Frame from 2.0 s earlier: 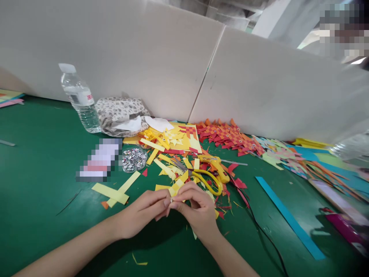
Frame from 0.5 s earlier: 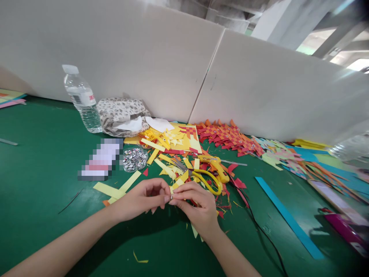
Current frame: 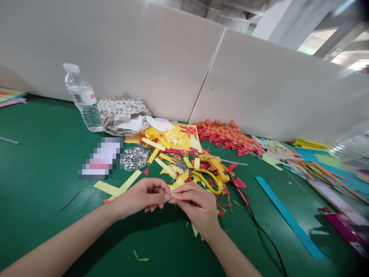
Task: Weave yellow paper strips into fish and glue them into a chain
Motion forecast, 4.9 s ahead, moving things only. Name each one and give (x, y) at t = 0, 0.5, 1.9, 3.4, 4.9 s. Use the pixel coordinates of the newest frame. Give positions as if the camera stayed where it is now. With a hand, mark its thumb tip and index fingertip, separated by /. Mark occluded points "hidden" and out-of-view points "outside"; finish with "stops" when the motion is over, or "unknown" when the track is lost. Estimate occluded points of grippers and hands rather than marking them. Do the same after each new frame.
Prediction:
woven yellow paper fish with long tails: (178, 185) (178, 185) (178, 185) hidden (184, 192)
left hand: (172, 199)/(168, 200) (171, 197)/(169, 199) (161, 192)/(162, 195) (158, 185)/(160, 188) (176, 199)/(172, 188)
right hand: (174, 198)/(172, 198) (171, 198)/(173, 197) (180, 189)/(184, 189) (172, 192)/(168, 194) unknown

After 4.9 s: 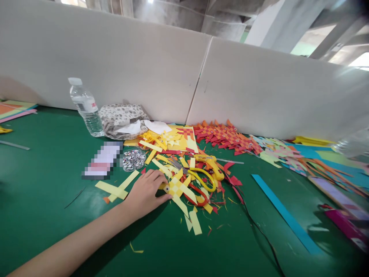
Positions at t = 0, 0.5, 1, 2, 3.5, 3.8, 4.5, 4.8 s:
woven yellow paper fish with long tails: (176, 188) (177, 189) (181, 179) (182, 183) (175, 193) (180, 218) stops
woven yellow checkered paper fish: hidden hidden hidden (172, 124) (155, 168) (166, 174) (171, 171) (170, 165)
woven yellow checkered paper fish: hidden hidden hidden hidden (164, 169) (164, 187) (184, 170) (171, 186)
woven yellow checkered paper fish: hidden hidden hidden hidden (165, 161) (170, 169) (169, 178) (175, 169)
small googly eye: (167, 189) hidden hidden hidden (166, 190) (172, 218) stops
left hand: (171, 195)/(167, 186) (173, 194)/(168, 190) (174, 185)/(172, 174) (171, 121)/(168, 119) (151, 165)/(151, 160) (162, 182)/(162, 181) (165, 174)/(164, 168) (167, 166)/(161, 165)

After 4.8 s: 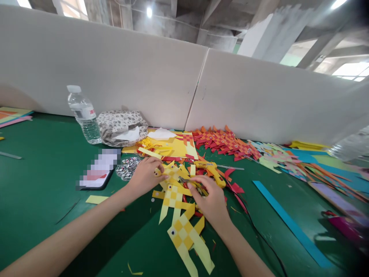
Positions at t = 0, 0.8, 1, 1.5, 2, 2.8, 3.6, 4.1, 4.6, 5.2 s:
yellow hot glue gun: (211, 169) (214, 163) (223, 157) (192, 166) (188, 167) (188, 167) (206, 168) stops
woven yellow checkered paper fish: (170, 173) (155, 169) (153, 169) (146, 174) (147, 174) (145, 173) (145, 173) (147, 171) (147, 171) (149, 169)
woven yellow checkered paper fish: (176, 178) (165, 178) (165, 178) (165, 178) (165, 178) (165, 178) (165, 178) (165, 178) (165, 178) hidden
left hand: (167, 175)/(161, 174) (159, 174)/(154, 168) (159, 175)/(155, 169) (159, 174)/(155, 171) (159, 176)/(156, 176) (158, 175)/(155, 175) (158, 176)/(153, 173) stops
right hand: (192, 183)/(191, 181) (213, 169)/(224, 169) (217, 166)/(231, 166) (193, 181)/(203, 176) (189, 182)/(199, 179) (190, 182)/(198, 181) (205, 172)/(213, 165) (178, 192)/(186, 193) (189, 183)/(189, 182) (176, 193)/(180, 189)

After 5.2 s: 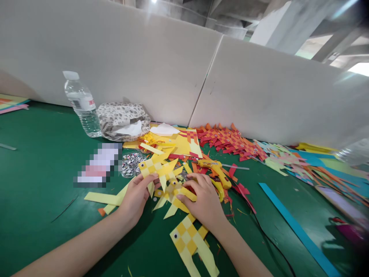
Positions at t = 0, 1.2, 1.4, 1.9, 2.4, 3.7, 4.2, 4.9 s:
woven yellow checkered paper fish: (152, 167) (161, 172) (162, 172) (163, 172) (163, 173) (162, 174) stops
woven yellow checkered paper fish: (175, 192) (181, 202) (179, 200) stops
left hand: (159, 173)/(157, 174) (167, 179)/(166, 174) (169, 181)/(168, 176) (171, 182)/(168, 177) (172, 184)/(170, 177) (173, 188)/(168, 174) stops
right hand: (180, 194)/(184, 189) (184, 192)/(187, 191) (181, 192)/(184, 192) (180, 191)/(185, 192) (181, 191)/(185, 192) (179, 191)/(185, 190) (182, 187)/(183, 180) (181, 188)/(183, 192)

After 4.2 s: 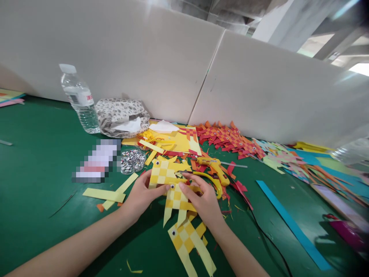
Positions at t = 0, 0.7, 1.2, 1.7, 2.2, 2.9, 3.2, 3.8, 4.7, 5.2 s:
woven yellow paper fish with long tails: (184, 236) (184, 236) (184, 236) (184, 236) (184, 236) (184, 236) (184, 236) (184, 236) (183, 229) (178, 244)
woven yellow checkered paper fish: (161, 172) (160, 173) (159, 173) (159, 174) (164, 169) (163, 171) (163, 172) (128, 144) (95, 129) (104, 168)
woven yellow checkered paper fish: (176, 197) (177, 197) (176, 199) (176, 198) (177, 196) (178, 197) (178, 198) (151, 158) (124, 140) (124, 193)
small googly eye: (174, 233) (174, 233) (174, 233) (174, 233) (174, 233) (174, 233) (174, 233) (174, 233) (172, 220) (167, 223)
left hand: (172, 184)/(167, 171) (172, 185)/(167, 173) (172, 183)/(166, 173) (172, 183)/(165, 174) (167, 178)/(166, 175) (170, 183)/(168, 173) (172, 187)/(169, 173) (142, 156)/(135, 151) (114, 142)/(104, 142) (112, 185)/(109, 174)
right hand: (181, 184)/(182, 176) (180, 185)/(182, 188) (178, 188)/(182, 191) (179, 187)/(183, 191) (182, 185)/(184, 190) (182, 187)/(185, 185) (182, 188)/(186, 189) (181, 215)/(185, 199) (174, 215)/(172, 208) (172, 211)/(166, 217)

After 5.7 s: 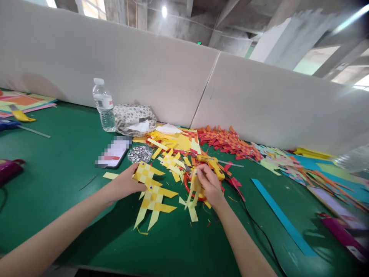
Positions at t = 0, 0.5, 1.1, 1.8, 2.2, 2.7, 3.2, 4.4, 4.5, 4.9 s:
yellow hot glue gun: (212, 163) (212, 163) (212, 163) (218, 169) (216, 167) (231, 159) (197, 180) (183, 188) (183, 189) (196, 177)
woven yellow paper fish with long tails: (197, 183) (213, 189) (224, 199) (224, 199) (224, 199) (224, 199) (224, 199) hidden hidden hidden
left hand: (149, 185)/(148, 168) (144, 202)/(151, 178) (144, 223)/(154, 207) (145, 223)/(153, 207) (145, 223)/(154, 207) (145, 222)/(154, 206) (145, 224)/(155, 208) (150, 236)/(163, 218) stops
right hand: (197, 170)/(193, 175) (209, 169)/(211, 175) (211, 167)/(218, 168) (218, 176)/(227, 172) (216, 176)/(225, 175) (226, 168)/(233, 171) (199, 188)/(207, 185) (189, 195)/(195, 190) (189, 195)/(194, 189) (202, 185)/(206, 178)

